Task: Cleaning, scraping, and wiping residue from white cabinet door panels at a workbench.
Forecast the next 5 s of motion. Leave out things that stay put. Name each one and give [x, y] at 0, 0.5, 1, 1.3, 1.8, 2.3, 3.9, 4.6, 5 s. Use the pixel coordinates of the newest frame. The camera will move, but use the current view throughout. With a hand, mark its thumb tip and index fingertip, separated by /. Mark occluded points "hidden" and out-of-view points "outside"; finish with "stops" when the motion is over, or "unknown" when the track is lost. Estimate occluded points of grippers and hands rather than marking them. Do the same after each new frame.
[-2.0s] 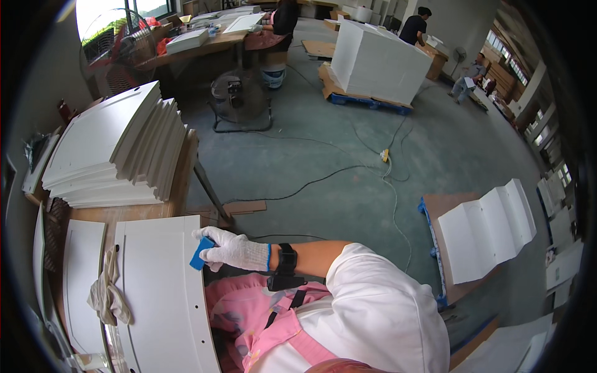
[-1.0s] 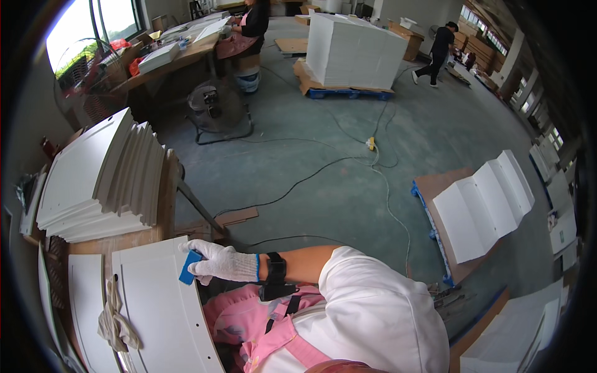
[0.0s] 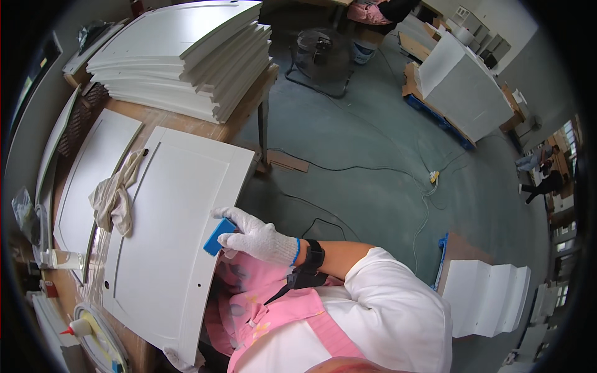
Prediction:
white cabinet door panel with hinge holes: [173, 233] [172, 251] [163, 267] [158, 275] [156, 278] [154, 286] [151, 298] [148, 305] [148, 305]
blue-sleeved eraser block: [220, 237] [215, 264] [210, 297] [207, 307] [203, 305] [200, 322] [187, 333] [184, 342] [184, 345]
left hand: [155, 327]/[154, 315] [171, 349]/[172, 330] [174, 350]/[175, 328] [173, 349]/[175, 326] [174, 347]/[178, 321] [173, 348]/[177, 322] [174, 356]/[181, 320] stops
right hand: [221, 240]/[213, 215] [226, 263]/[199, 255] [223, 291]/[197, 298] [220, 299]/[195, 310] [214, 299]/[189, 307] [213, 318]/[189, 325] [198, 322]/[183, 338] [196, 337]/[183, 350] [198, 340]/[186, 353]

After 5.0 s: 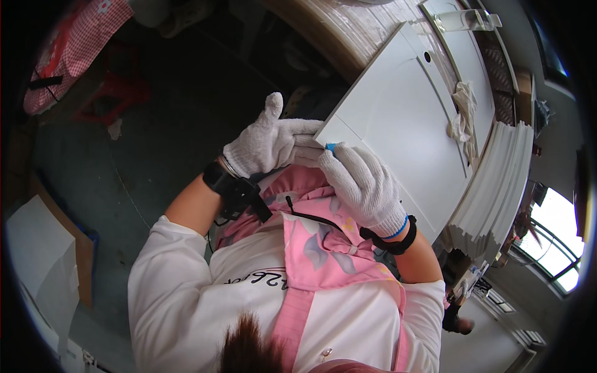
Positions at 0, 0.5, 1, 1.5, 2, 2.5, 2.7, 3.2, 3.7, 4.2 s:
white cabinet door panel with hinge holes: [406, 133] [408, 136] [405, 143] [420, 161] [421, 163] [416, 162] [414, 158] [421, 163] [420, 174] [378, 132]
blue-sleeved eraser block: [331, 152] [353, 172] [364, 189] [417, 247] [419, 243] [418, 241] [418, 242] [419, 241] [417, 241] [413, 232]
left hand: [271, 88]/[329, 128] [259, 85]/[313, 126] [262, 78]/[297, 108] [305, 165]/[314, 107] [350, 227]/[373, 188] [356, 242]/[377, 233] [354, 167]/[358, 161] [315, 128]/[285, 123] [305, 171]/[300, 151] [255, 67]/[247, 69]
right hand: [334, 182]/[321, 153] [347, 200]/[354, 177] [350, 205]/[364, 192] [419, 255]/[420, 238] [421, 253]/[423, 234] [420, 251]/[423, 230] [421, 252]/[423, 231] [422, 251]/[422, 229] [420, 251]/[422, 232] [421, 242]/[418, 219]

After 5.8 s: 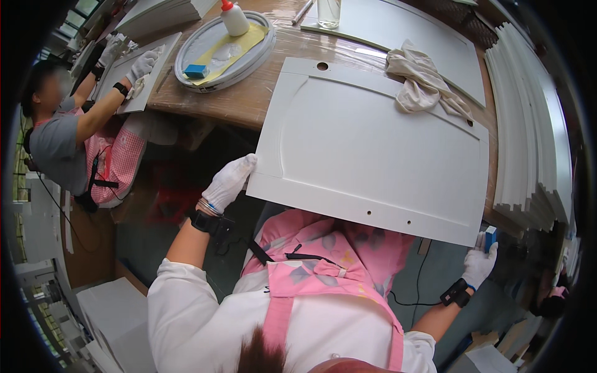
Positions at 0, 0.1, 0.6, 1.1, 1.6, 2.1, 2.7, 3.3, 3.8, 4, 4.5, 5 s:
white cabinet door panel with hinge holes: [378, 149] [376, 149] [368, 148] [351, 185] [348, 184] [348, 176] [342, 167] [349, 168] [362, 165] [353, 157] [369, 94] [554, 124]
blue-sleeved eraser block: [490, 240] [493, 239] [442, 142] [335, 137] [347, 131] [342, 113] [246, 37] stops
left hand: [251, 156]/[262, 164] [249, 157]/[260, 167] [264, 172]/[276, 162] [240, 201]/[248, 189] [239, 200]/[246, 188] [243, 196]/[251, 186] [253, 196]/[263, 187] [242, 208]/[258, 195] [235, 199]/[247, 184] [203, 187]/[218, 168] [86, 87]/[122, 55] [296, 140]/[303, 97]
right hand: [495, 242]/[487, 235] [499, 243]/[493, 236] [452, 144]/[448, 123] [341, 134]/[343, 127] [355, 128]/[355, 121] [349, 111]/[351, 103] [249, 58]/[244, 42] [364, 82]/[363, 86] [463, 210]/[463, 209] [460, 214]/[454, 211] [483, 243]/[472, 227] [563, 251]/[562, 227]

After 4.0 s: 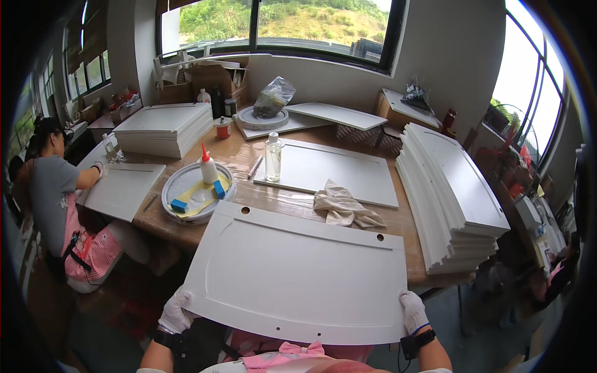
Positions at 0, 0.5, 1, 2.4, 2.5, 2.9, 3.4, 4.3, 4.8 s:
white cabinet door panel with hinge holes: [298, 277] [304, 226] [457, 178] stops
off-white wiping cloth: [343, 207] [343, 207] [343, 207] [343, 207] [337, 205] [345, 216] [398, 233] [394, 230] [379, 211]
clear plastic bottle of liquid: [273, 158] [273, 158] [273, 158] [273, 158] [273, 158] [267, 157] [267, 152] [241, 147] [241, 147]
left hand: [183, 290]/[194, 281] [126, 181]/[148, 173] [253, 253]/[256, 230] [251, 165]/[246, 166] [263, 169]/[245, 166] [270, 165]/[251, 157] [275, 160]/[261, 152] [248, 162]/[233, 161] [247, 174]/[246, 175]
right hand: [401, 291]/[396, 292] [413, 292]/[399, 288] [497, 245]/[486, 235] [345, 196]/[355, 178] [331, 199]/[341, 180] [347, 207]/[348, 207] [400, 222]/[396, 219] [402, 220]/[401, 217] [386, 198]/[391, 203]

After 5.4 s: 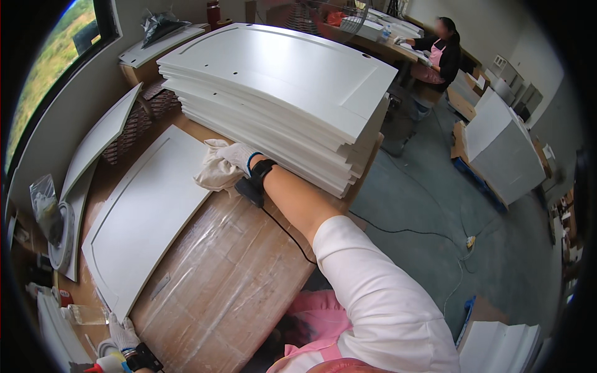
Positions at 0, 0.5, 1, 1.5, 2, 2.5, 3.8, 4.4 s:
white cabinet door panel: [147, 214] [148, 208] [137, 277] [260, 365] [263, 342] [257, 340] [256, 342] [244, 355]
off-white wiping cloth: [216, 168] [241, 159] [293, 191] [392, 250] [376, 249] [322, 224] [253, 265] [199, 345]
left hand: [109, 313]/[110, 308] [106, 317]/[107, 309] outside/[110, 367] outside outside outside outside outside
right hand: [221, 157]/[213, 147] [225, 146]/[221, 154] [289, 169]/[280, 175] [394, 239]/[380, 240] [376, 237]/[365, 229] [323, 217]/[318, 197] [240, 284]/[240, 257] [194, 362]/[180, 357]

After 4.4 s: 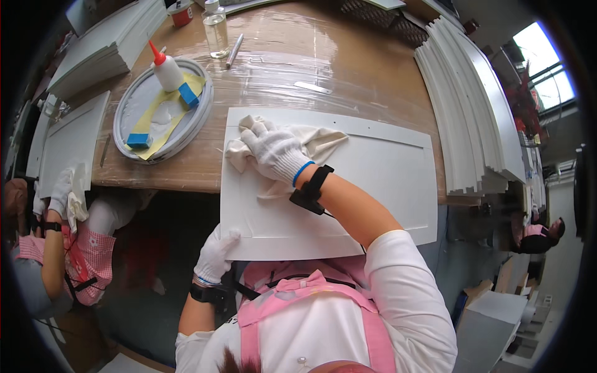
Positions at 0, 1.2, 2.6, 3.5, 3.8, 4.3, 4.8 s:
white cabinet door panel: [331, 186] [328, 185] [304, 197] [322, 186] [323, 186] [329, 183] [333, 189]
off-white wiping cloth: [280, 149] [402, 160] [432, 199] [370, 238] [400, 229] [375, 229] [441, 243]
left hand: [237, 231]/[241, 220] [224, 231]/[227, 223] [196, 241]/[195, 232] [207, 228]/[209, 220] [208, 226]/[208, 218] [212, 220]/[213, 212] [209, 220]/[212, 212]
right hand: [256, 153]/[250, 138] [378, 164]/[379, 146] [429, 211]/[438, 190] [369, 252]/[373, 240] [397, 231]/[402, 221] [355, 237]/[360, 227] [448, 227]/[448, 218]

